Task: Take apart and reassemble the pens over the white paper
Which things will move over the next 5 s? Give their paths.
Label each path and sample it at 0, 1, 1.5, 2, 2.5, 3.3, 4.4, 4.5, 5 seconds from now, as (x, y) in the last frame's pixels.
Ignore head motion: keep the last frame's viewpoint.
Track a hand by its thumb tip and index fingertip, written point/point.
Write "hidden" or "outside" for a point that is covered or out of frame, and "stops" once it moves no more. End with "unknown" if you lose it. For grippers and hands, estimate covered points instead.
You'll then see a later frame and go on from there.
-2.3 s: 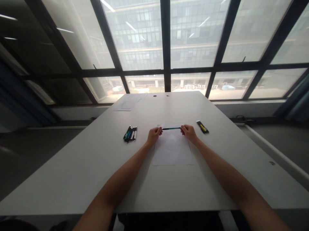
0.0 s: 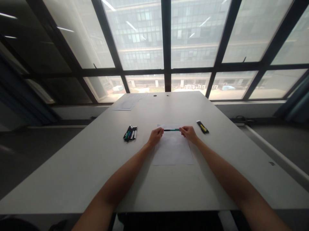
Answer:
left hand: (164, 129)/(162, 136) (165, 130)/(164, 132) stops

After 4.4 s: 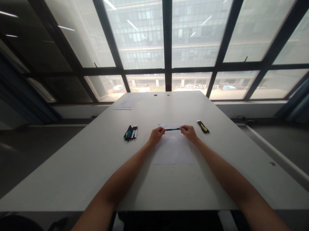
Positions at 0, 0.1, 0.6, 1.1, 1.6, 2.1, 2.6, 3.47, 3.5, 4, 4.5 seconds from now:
left hand: (165, 130)/(165, 133) (165, 129)/(165, 133) (166, 131)/(165, 130) (166, 130)/(165, 131) (166, 130)/(165, 130) (163, 128)/(163, 128) (161, 127)/(160, 127) (161, 132)/(161, 132) (161, 132)/(161, 132) (161, 131)/(162, 131) (167, 133)/(166, 129)

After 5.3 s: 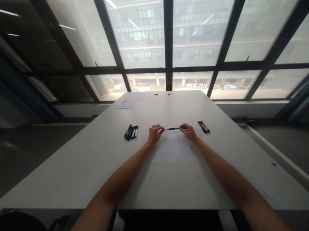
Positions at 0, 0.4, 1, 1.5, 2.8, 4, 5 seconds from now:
teal pen barrel with black grip: (178, 128) (179, 128) (182, 125) (184, 125) stops
left hand: (164, 130)/(164, 130) (162, 129)/(163, 129) (160, 128)/(161, 128) (161, 128)/(161, 129) (164, 131)/(165, 131) (157, 125)/(160, 126) (158, 126)/(161, 127)
right hand: (180, 129)/(180, 128) (181, 128)/(181, 127) (187, 126)/(185, 125) (188, 125)/(186, 125) stops

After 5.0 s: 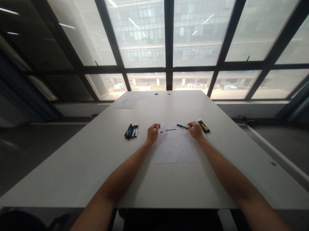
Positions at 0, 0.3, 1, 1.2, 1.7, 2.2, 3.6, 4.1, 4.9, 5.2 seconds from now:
left hand: (158, 125)/(161, 127) (158, 125)/(161, 127) (158, 125)/(161, 127) (158, 125)/(161, 127) (158, 125)/(161, 127) (161, 128)/(162, 127) (165, 133)/(165, 133) (165, 133)/(166, 133) (163, 129)/(164, 129) (164, 130)/(164, 129)
right hand: (189, 125)/(187, 126) (189, 125)/(187, 126) (189, 125)/(187, 126) (189, 126)/(187, 126) (189, 126)/(186, 126) (183, 129)/(180, 127) (182, 131)/(181, 131) (182, 130)/(181, 132) (180, 127)/(179, 129) (180, 128)/(179, 130)

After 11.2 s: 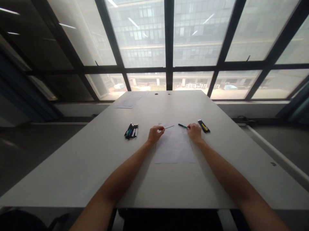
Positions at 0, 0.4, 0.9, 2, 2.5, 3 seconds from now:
teal pen barrel with black grip: (185, 127) (184, 125) (184, 125) (177, 131) stops
right hand: (188, 128)/(188, 128) (188, 126)/(186, 126) (187, 125)/(186, 125) (179, 131)/(177, 131) stops

